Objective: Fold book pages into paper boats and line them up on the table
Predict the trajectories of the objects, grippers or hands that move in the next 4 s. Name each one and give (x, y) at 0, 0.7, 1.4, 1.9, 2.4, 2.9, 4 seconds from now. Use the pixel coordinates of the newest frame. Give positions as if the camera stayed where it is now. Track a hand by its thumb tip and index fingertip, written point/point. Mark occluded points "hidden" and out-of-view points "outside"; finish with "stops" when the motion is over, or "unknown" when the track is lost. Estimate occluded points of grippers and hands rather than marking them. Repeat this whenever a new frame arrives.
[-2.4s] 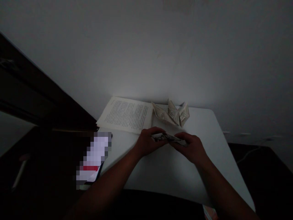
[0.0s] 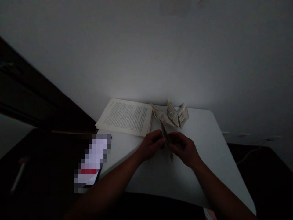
paper boat folded from a book page: (168, 141) (166, 140) (167, 140) (175, 137) (174, 139) (167, 138) (169, 140)
left hand: (167, 140)/(166, 142) (165, 141)/(163, 143) (166, 142)/(167, 139) (165, 139)/(170, 141) (170, 146)/(178, 142) unknown
right hand: (169, 145)/(168, 137) (169, 139)/(168, 139) (170, 138)/(170, 139) (172, 142)/(169, 133) stops

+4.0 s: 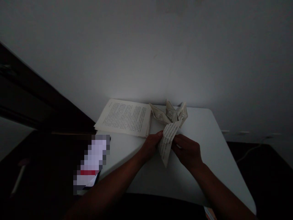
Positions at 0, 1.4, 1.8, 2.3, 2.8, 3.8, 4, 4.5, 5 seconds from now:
paper boat folded from a book page: (168, 140) (162, 132) (158, 128) (178, 118) (195, 118) (193, 118) stops
left hand: (165, 134)/(173, 136) (156, 128)/(164, 129) (153, 125)/(160, 124) (157, 127)/(158, 126) (157, 129)/(160, 129) (163, 139)/(164, 138) (150, 134)/(152, 128) (144, 137)/(145, 132) (145, 137)/(146, 134)
right hand: (172, 142)/(166, 141) (171, 146)/(172, 144) (163, 153)/(169, 157) (177, 141)/(179, 147) (194, 131)/(196, 135) (170, 142)/(169, 140) (167, 143)/(164, 137) stops

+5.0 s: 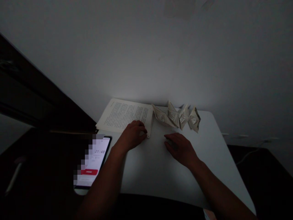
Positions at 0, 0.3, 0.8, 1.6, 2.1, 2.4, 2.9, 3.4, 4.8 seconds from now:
loose printed book page: (125, 116) (125, 116) (126, 117) (127, 117) (129, 120) (142, 133) (165, 167) (172, 163) (175, 173)
left hand: (147, 137)/(148, 135) (148, 137)/(148, 134) (145, 131)/(146, 133) (138, 119)/(136, 122) (134, 120)/(136, 120) (147, 139)/(150, 134) (176, 175)/(181, 169) (156, 156)/(151, 149) (159, 149)/(159, 157)
right hand: (167, 143)/(165, 137) (167, 143)/(164, 137) (167, 143)/(165, 137) (168, 143)/(165, 138) (168, 144)/(164, 140) (171, 137)/(164, 131) (182, 145)/(161, 142) (186, 143)/(171, 140) (180, 151)/(180, 145)

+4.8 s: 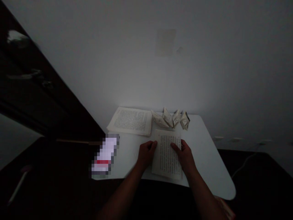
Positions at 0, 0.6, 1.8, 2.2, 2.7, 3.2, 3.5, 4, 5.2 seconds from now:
loose printed book page: (167, 155) (167, 156) (170, 145) (156, 141) (173, 153) (171, 154) (166, 148) (165, 154) (166, 155)
left hand: (157, 142)/(157, 149) (154, 135)/(154, 137) (144, 129)/(144, 133) (141, 122)/(144, 124) (161, 132)/(161, 134) (162, 134)/(162, 136) (159, 131)/(158, 134) (157, 135)/(155, 141) (157, 136)/(155, 142)
right hand: (173, 143)/(174, 140) (171, 144)/(170, 140) (186, 134)/(178, 138) (180, 133)/(177, 129) (190, 138)/(173, 136) (181, 144)/(170, 138) (177, 137)/(170, 136) (173, 138)/(174, 132) (173, 138)/(174, 132)

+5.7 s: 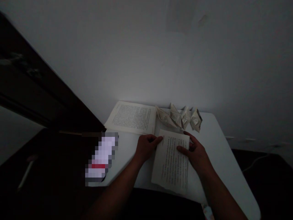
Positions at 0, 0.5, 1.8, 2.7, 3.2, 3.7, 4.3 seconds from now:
right hand: (179, 147)/(184, 133) (179, 147)/(185, 133) (179, 147)/(185, 133) (183, 147)/(185, 135) (183, 146)/(186, 137) (182, 151)/(181, 149) (184, 155)/(184, 143)

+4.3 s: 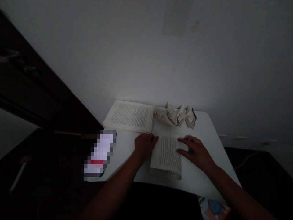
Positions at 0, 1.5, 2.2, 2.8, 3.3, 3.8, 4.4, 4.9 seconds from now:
left hand: (157, 137)/(153, 141) (157, 135)/(153, 139) (157, 136)/(152, 139) (159, 136)/(152, 141) (177, 158)/(179, 154) (177, 161)/(180, 157) (176, 161)/(178, 153) (176, 161)/(178, 153)
right hand: (180, 150)/(179, 140) (182, 157)/(179, 143) (185, 178)/(180, 145) (181, 159)/(179, 153) (182, 160)/(179, 157) (181, 158)/(178, 140) (181, 146)/(177, 141) (183, 172)/(179, 141)

